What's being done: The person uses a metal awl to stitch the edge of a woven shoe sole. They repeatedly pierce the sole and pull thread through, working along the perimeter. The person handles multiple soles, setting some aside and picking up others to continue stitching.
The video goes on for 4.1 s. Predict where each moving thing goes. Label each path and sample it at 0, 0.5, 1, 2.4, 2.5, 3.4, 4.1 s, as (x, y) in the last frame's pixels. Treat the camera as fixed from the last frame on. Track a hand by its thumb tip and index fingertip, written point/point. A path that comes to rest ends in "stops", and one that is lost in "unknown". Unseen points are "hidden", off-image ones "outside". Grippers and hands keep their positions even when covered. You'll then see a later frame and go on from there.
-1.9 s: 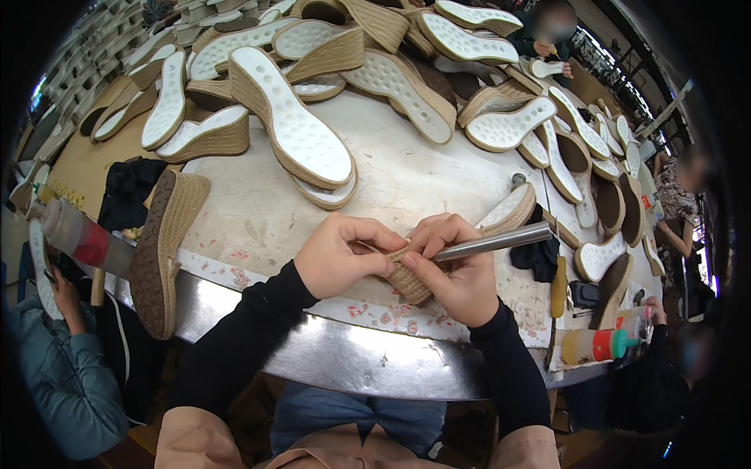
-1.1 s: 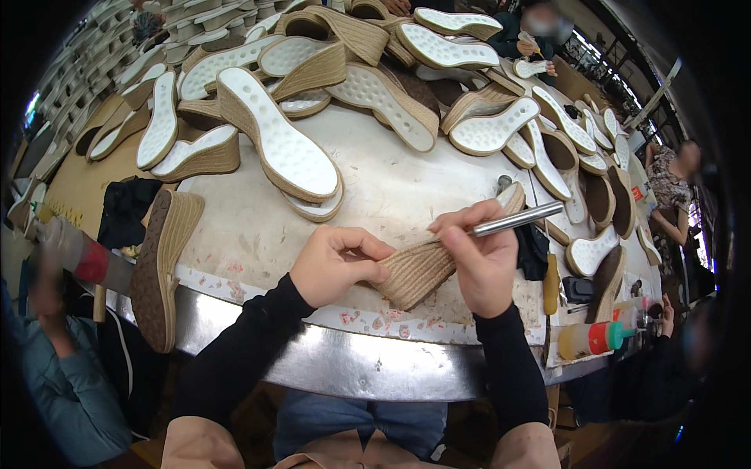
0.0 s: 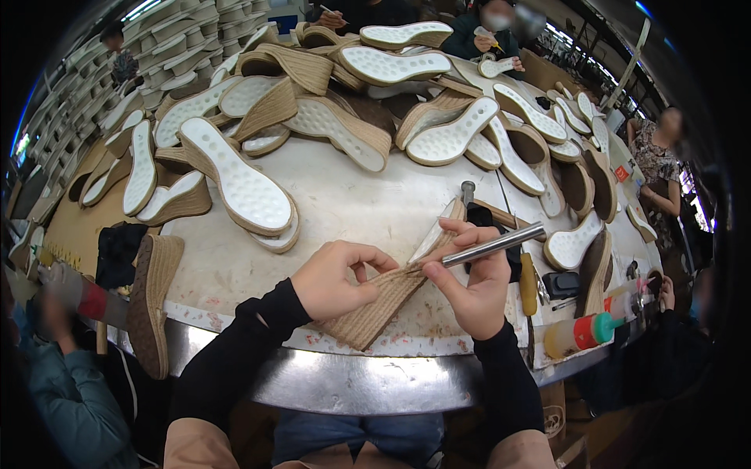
metal awl: (483, 249) (473, 256) (481, 249) (486, 257) (485, 258) (481, 267) (476, 277)
left hand: (376, 292)/(394, 270) (387, 291)/(397, 273) (388, 286)/(394, 274) (387, 291)/(393, 274) (388, 287)/(396, 270) (395, 288)/(399, 274) (387, 283)/(388, 273)
right hand: (428, 267)/(456, 242) (417, 273)/(430, 261) (427, 265)/(453, 244) (425, 272)/(456, 247) (423, 272)/(453, 247) (422, 273)/(446, 257) (414, 280)/(443, 265)

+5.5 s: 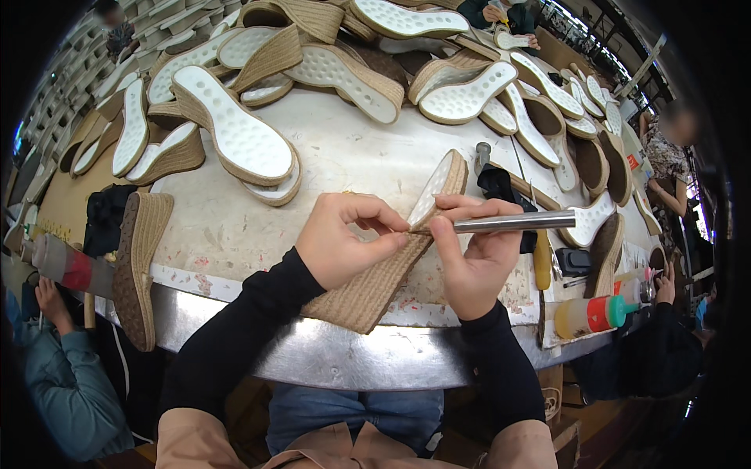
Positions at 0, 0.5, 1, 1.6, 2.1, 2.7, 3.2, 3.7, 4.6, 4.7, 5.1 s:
metal awl: (502, 223) (502, 224) (505, 229) (493, 258) (502, 232) (507, 211) (499, 219) (499, 209) (505, 208) (504, 208) (500, 229)
right hand: (434, 222)/(476, 204) (433, 225)/(474, 207) (436, 227)/(471, 214) (428, 234)/(459, 233) (436, 229)/(466, 212) (440, 222)/(470, 201) (433, 233)/(462, 210) (432, 225)/(457, 203) (441, 222)/(467, 202) (438, 222)/(465, 202) (431, 229)/(460, 214)

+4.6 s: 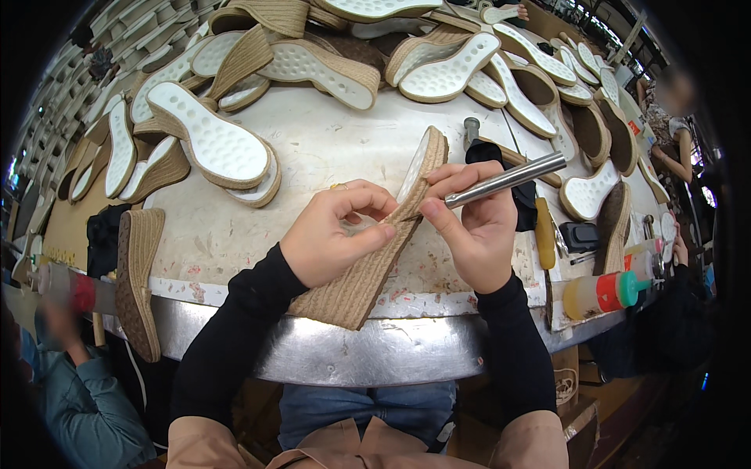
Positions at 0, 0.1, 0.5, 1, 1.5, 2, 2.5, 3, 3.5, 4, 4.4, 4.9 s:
metal awl: (493, 184) (492, 184) (489, 207) (488, 182) (491, 175) (482, 177) (529, 167) (505, 170) (514, 168) (507, 166) stops
woven wedge sole with white top: (391, 237) (390, 237) (390, 237) (390, 238) (391, 235) (391, 237) (391, 235) (383, 240) (383, 240) (380, 239) (328, 266) (395, 239)
left hand: (393, 232)/(394, 219) (392, 232)/(395, 217) (393, 232)/(397, 218) (396, 238)/(400, 217) (398, 254)/(400, 216) (405, 248)/(399, 218) (400, 234)/(401, 216) (342, 177)/(364, 182) (313, 307)/(278, 241) (355, 324)/(296, 257) (351, 326)/(201, 181) (467, 284)/(511, 186)
right hand: (424, 206)/(451, 182) (421, 206)/(448, 182) (414, 215)/(442, 195) (420, 208)/(446, 182) (424, 209)/(450, 178) (417, 207)/(447, 183) (499, 162)/(504, 153) (475, 164)/(479, 160) (485, 157)/(490, 156) (476, 157)/(481, 156) stops

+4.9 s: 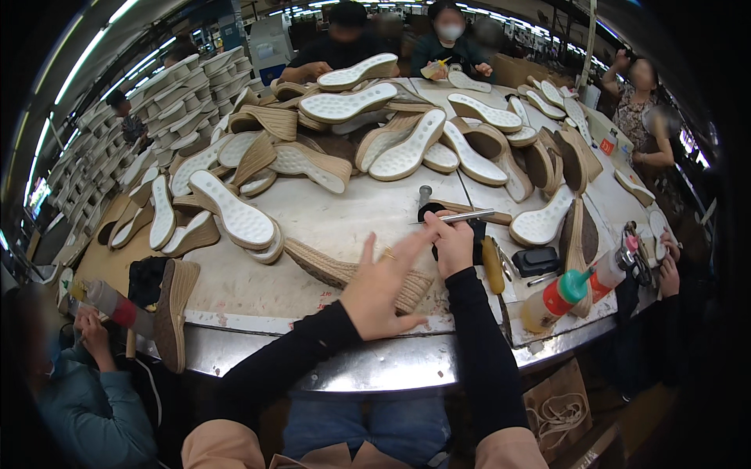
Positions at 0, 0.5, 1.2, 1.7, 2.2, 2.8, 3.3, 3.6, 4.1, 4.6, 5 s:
metal awl: (458, 217) (456, 219) (458, 221) (446, 286) (468, 367) hidden outside (492, 353) (402, 365) (448, 254) (467, 242)
woven wedge sole with white top: (356, 277) (348, 279) (354, 280) (356, 280) (391, 324) hidden hidden hidden hidden hidden hidden
woven wedge sole with white top: (229, 210) (229, 210) (229, 210) (229, 210) (240, 205) (236, 203) (353, 244) (361, 286) (347, 288) (345, 282) (345, 282)
left hand: (417, 308)/(425, 227) (318, 254)/(299, 220) (321, 262)/(314, 234) (302, 239)/(309, 228) (261, 222)/(232, 217) (241, 218)/(231, 216) (304, 257)/(306, 231) (315, 265)/(327, 243) (354, 299)/(344, 266) (333, 260)/(345, 257) (327, 277)/(339, 270)
right hand: (428, 213)/(435, 213) (426, 217)/(432, 217) (427, 217)/(433, 214) (406, 294)/(423, 258) (431, 370)/(447, 342) unknown

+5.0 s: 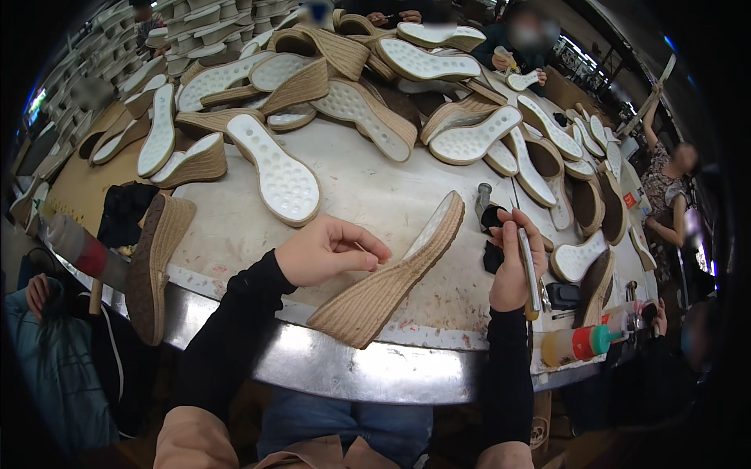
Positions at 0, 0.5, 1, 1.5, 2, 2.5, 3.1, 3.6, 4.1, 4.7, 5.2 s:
metal awl: (527, 265) (531, 255) (517, 259) (492, 278) (494, 264) (494, 262) (499, 255) (492, 236) (497, 246) (494, 250) (497, 236)
left hand: (373, 264)/(385, 256) (377, 280)/(389, 264) (403, 279)/(410, 248) (406, 282)/(419, 247) (408, 281)/(418, 247) (407, 280)/(416, 247) (413, 285)/(417, 249) (417, 287)/(417, 249) (416, 292)/(416, 250) (416, 285)/(414, 250) (420, 286)/(415, 249)
right hand: (511, 223)/(510, 211) (498, 223)/(499, 218) (454, 264)/(482, 244) (430, 279)/(452, 264) (434, 271)/(456, 256) (434, 273)/(456, 256) (444, 270)/(467, 251) (435, 260)/(460, 240) (444, 265)/(466, 242) (440, 267)/(463, 246) (443, 255)/(469, 232)

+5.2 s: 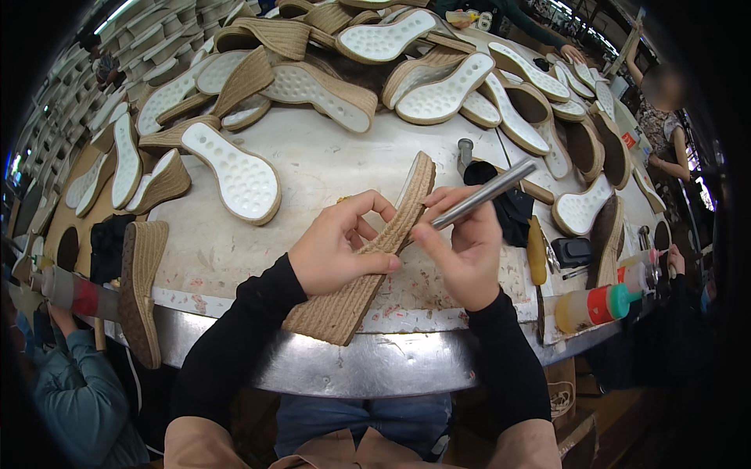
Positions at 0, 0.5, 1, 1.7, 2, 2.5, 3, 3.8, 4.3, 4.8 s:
metal awl: (479, 198) (485, 212) (481, 216) (481, 230) (476, 240) (468, 292) (472, 295) (479, 233) (476, 204) (479, 222)
left hand: (400, 268)/(390, 227) (389, 268)/(393, 219) (391, 261)/(394, 222) (376, 257)/(378, 239) (374, 255)/(382, 240) stops
right hand: (420, 229)/(445, 198) (421, 238)/(446, 210) (417, 241)/(440, 215) (411, 244)/(434, 224) (405, 248)/(430, 231) (393, 266)/(419, 266) (397, 263)/(421, 269) (402, 242)/(420, 229) (400, 232)/(432, 203) (400, 236)/(422, 220)

